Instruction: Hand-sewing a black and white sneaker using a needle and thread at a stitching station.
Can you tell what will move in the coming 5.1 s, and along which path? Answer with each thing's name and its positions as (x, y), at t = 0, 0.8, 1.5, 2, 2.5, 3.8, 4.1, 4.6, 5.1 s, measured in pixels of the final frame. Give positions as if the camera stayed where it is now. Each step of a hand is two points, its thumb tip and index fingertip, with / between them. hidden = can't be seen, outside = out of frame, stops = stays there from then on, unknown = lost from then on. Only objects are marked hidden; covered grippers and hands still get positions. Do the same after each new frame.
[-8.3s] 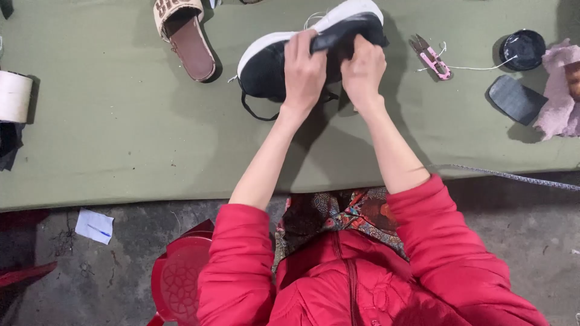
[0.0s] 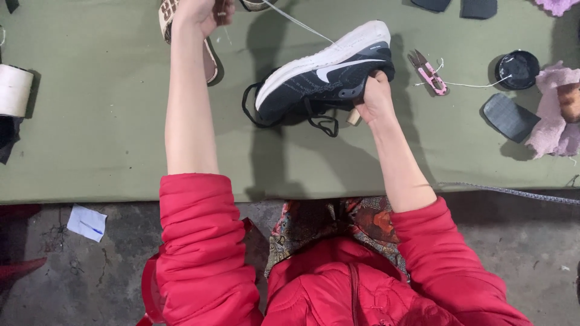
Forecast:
black and white sneaker: (324, 74) (323, 72) (324, 71) (324, 73) (323, 72) (316, 58) stops
white sewing thread: (295, 21) (278, 27) (278, 32) (282, 32) (289, 41) (264, 27) (265, 27) (347, 55) (349, 61)
left hand: outside (238, 11)/(239, 6) (245, 17)/outside (228, 4)/outside unknown
right hand: (352, 76)/(358, 66) (351, 72)/(356, 64) (351, 74)/(356, 63) (349, 74)/(356, 64) (351, 69)/(350, 63) (349, 61)/(348, 54) (356, 54)/(349, 58) (357, 67)/(347, 64) (376, 73)/(365, 62)

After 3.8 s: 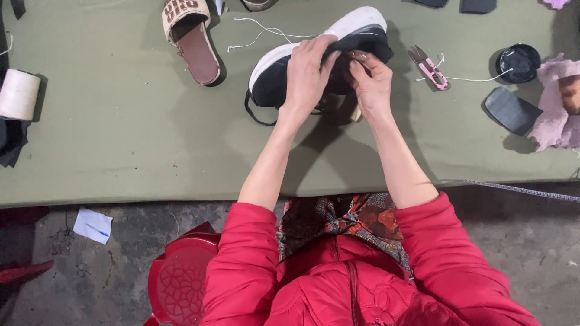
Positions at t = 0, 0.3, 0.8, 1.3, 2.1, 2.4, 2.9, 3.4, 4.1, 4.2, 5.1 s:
white sewing thread: (267, 30) (268, 30) (349, 56) (352, 62) (348, 60) (349, 62) (349, 65) (353, 64) (353, 64) (354, 69) (350, 64)
right hand: (351, 62)/(351, 55) (358, 55)/(351, 59) (359, 68)/(349, 65) (379, 73)/(367, 62) (355, 67)/(359, 56) (360, 66)/(357, 68) (351, 68)/(354, 65) (358, 62)/(359, 63) (359, 65)/(358, 72) (359, 75)/(360, 81) (358, 69)/(358, 70)

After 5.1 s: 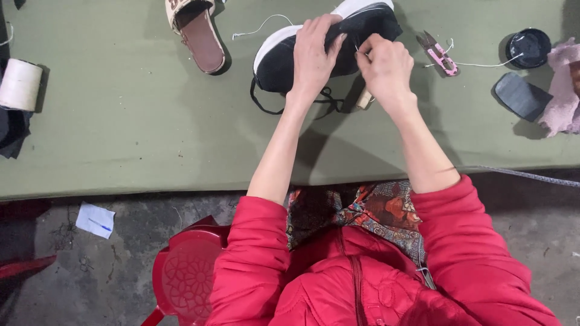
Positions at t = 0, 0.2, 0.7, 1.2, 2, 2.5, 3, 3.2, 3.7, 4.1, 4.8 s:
black and white sneaker: (325, 44) (325, 44) (332, 56) (335, 77) (339, 76) (348, 49) (316, 29) stops
white sewing thread: (357, 50) (363, 55) (380, 123) (380, 123) (325, 21) (352, 66) (377, 109) stops
left hand: (341, 33)/(340, 23) (341, 32)/(339, 22) (352, 63)/(353, 45) (319, 54)/(338, 37) (300, 3)/outside unknown
right hand: (366, 55)/(365, 56) (368, 63)/(370, 66) (386, 57)/(401, 23) (397, 76)/(383, 17) (395, 72)/(389, 15) (399, 51)/(423, 3) (370, 29)/outside (369, 27)/outside (367, 15)/outside (370, 16)/(377, 2) (377, 21)/outside

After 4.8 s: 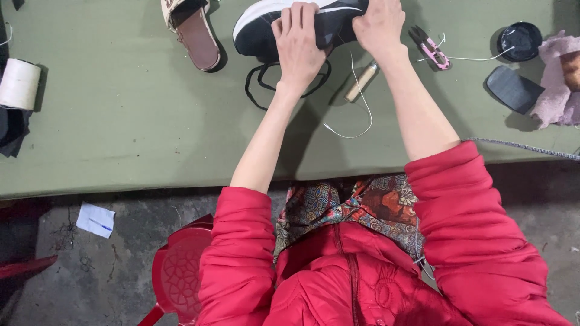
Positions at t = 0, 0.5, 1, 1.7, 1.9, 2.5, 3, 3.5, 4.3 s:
black and white sneaker: (306, 26) (306, 27) (307, 29) (312, 46) stops
pink thread snips: (431, 49) (431, 49) (431, 49) (431, 49) (431, 49) (431, 49) (431, 49) (430, 41) (441, 34)
left hand: (322, 39)/(315, 13) (310, 46)/(316, 17) (302, 44)/(315, 16) (314, 46)/(322, 46) (312, 49)/(320, 53) (308, 56)/(320, 39) (303, 54)/(322, 33) (296, 55)/(319, 33) (296, 62)/(320, 33)
right hand: (368, 20)/outside (370, 21)/outside (371, 21)/outside (373, 52)/outside (364, 62)/(372, 2) (360, 64)/(378, 27) (365, 59)/(381, 34) (432, 51)/(443, 37) (444, 37)/(446, 31)

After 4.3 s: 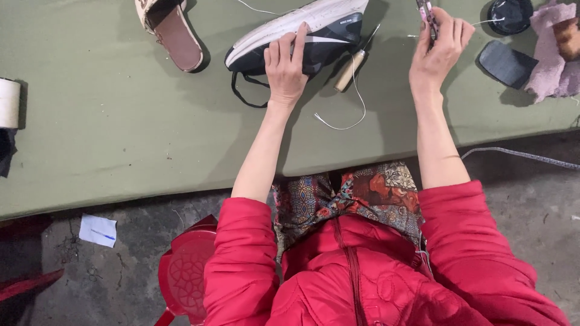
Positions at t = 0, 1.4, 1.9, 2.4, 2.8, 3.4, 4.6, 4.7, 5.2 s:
white sewing thread: (362, 102) (362, 102) (362, 102) (362, 102) (358, 94) (362, 82) (354, 87) (387, 55) (389, 56)
wooden-handled awl: (351, 70) (351, 70) (351, 70) (352, 66) (366, 57) (381, 57) (368, 56) (359, 60) (354, 75)
pink thread snips: (427, 15) (407, 31) stops
left hand: (280, 56)/(301, 24) (282, 59)/(301, 26) (278, 50)/(300, 23) (279, 55)/(299, 24) (277, 51)/(298, 23) (278, 46)/(297, 23) (286, 43)/(300, 27) (287, 44)/(299, 28) (283, 50)/(301, 25)
right hand: (430, 18)/(432, 10) (457, 30)/(460, 17) (403, 47)/(404, 49) (354, 57)/(364, 74) (368, 42)/(378, 37) (374, 55)/(373, 53) (357, 54)/(359, 45) (351, 62)/(350, 54) (345, 73)/(344, 73)

